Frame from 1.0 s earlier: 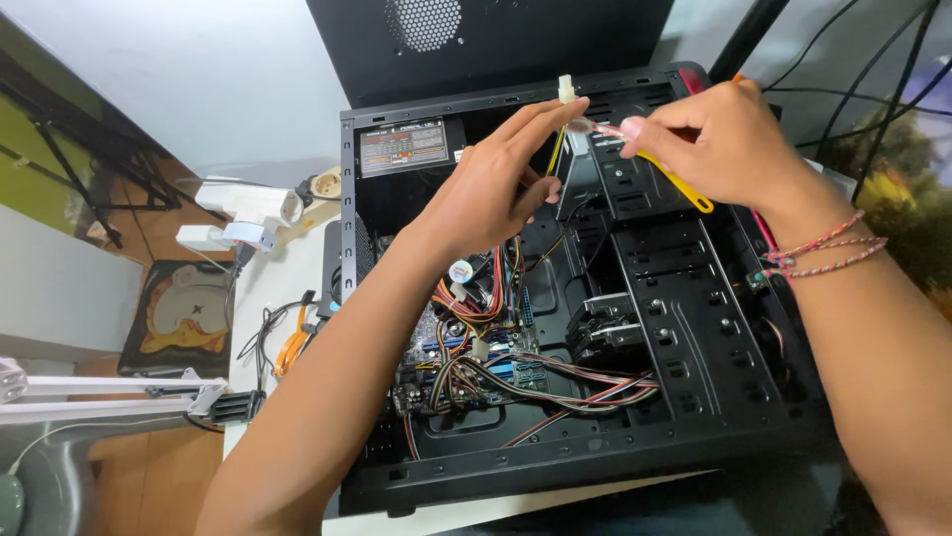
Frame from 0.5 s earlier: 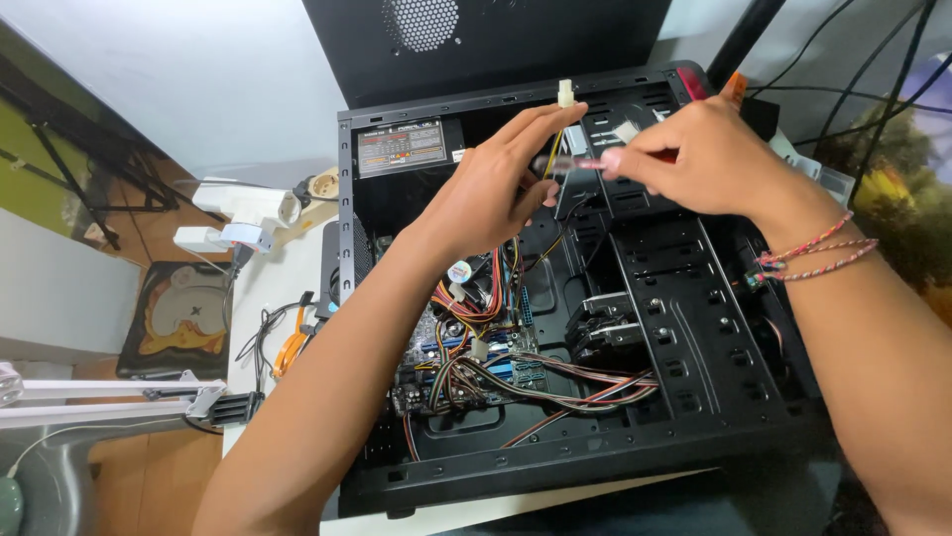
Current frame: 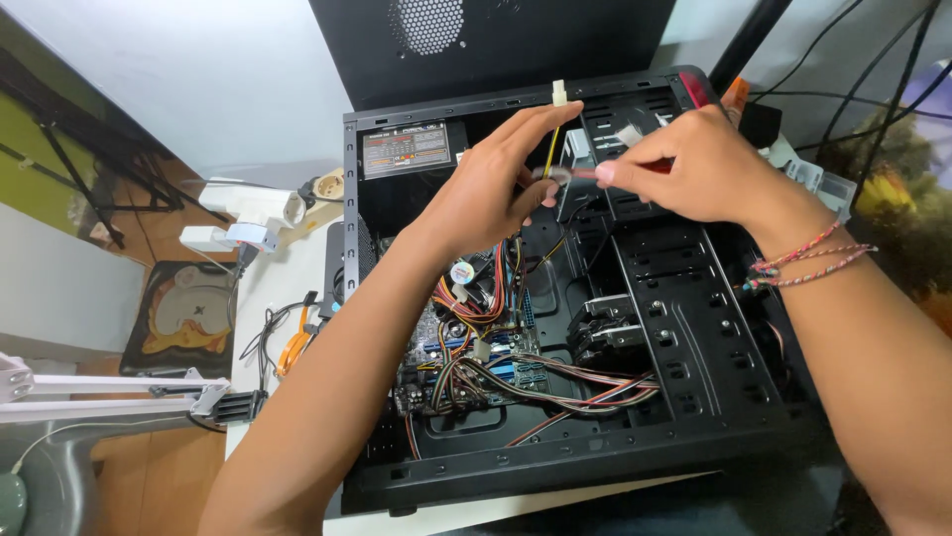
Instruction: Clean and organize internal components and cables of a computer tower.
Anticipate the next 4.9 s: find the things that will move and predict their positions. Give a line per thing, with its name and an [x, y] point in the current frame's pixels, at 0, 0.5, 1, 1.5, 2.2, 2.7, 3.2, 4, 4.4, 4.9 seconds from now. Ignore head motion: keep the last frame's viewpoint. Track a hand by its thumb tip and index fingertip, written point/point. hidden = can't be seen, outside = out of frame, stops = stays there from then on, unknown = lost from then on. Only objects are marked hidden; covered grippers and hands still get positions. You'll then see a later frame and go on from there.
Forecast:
red toothbrush: [610, 173] [621, 138] [620, 126] [574, 187] [564, 182] [567, 174] [558, 180] [558, 179] [560, 170] [596, 139]
yellow and black power cable with white connector: [552, 149] [551, 149] [533, 120] [504, 137] [504, 137] [501, 130] [501, 130] [497, 124] [498, 121] [497, 113]
left hand: [542, 189]/[579, 102] [545, 190]/[580, 99] [529, 156]/[542, 136] [523, 145]/[504, 133] [520, 142]/[504, 128] [519, 132]/[500, 117] [518, 135]/[499, 119] [515, 127]/[496, 112] [514, 122]/[494, 107] [522, 135]/[502, 91]
right hand: [606, 177]/[618, 180] [618, 136]/[625, 147] [632, 133]/[632, 122] [588, 193]/[578, 178] [574, 189]/[567, 175] [578, 179]/[574, 161] [568, 185]/[566, 169] [568, 185]/[565, 169] [577, 173]/[572, 157] [610, 143]/[615, 143]

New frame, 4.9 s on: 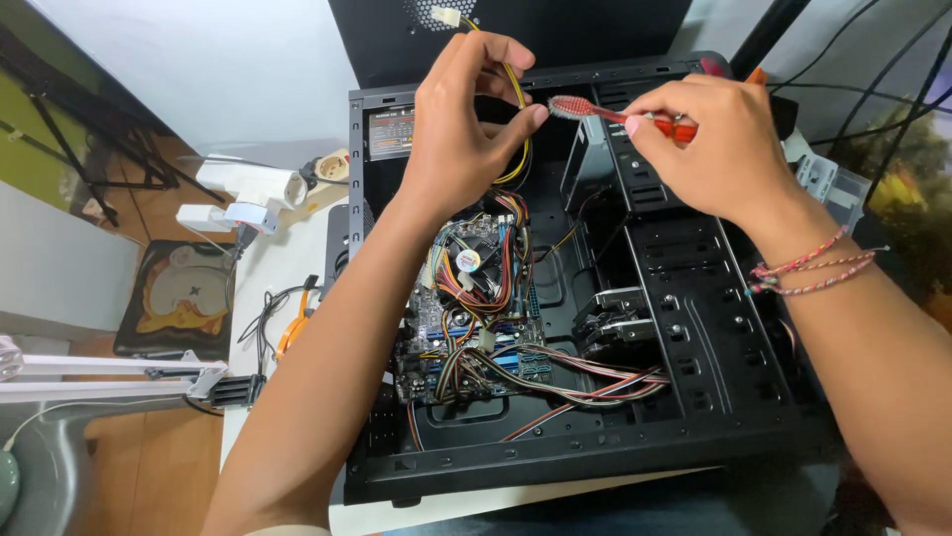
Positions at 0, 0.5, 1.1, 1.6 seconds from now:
red toothbrush: [619, 118] [581, 169] [574, 185] [563, 195]
right hand: [633, 122]/[638, 123] [584, 173]/[584, 167] [584, 188]/[586, 191] [570, 201]/[561, 193]

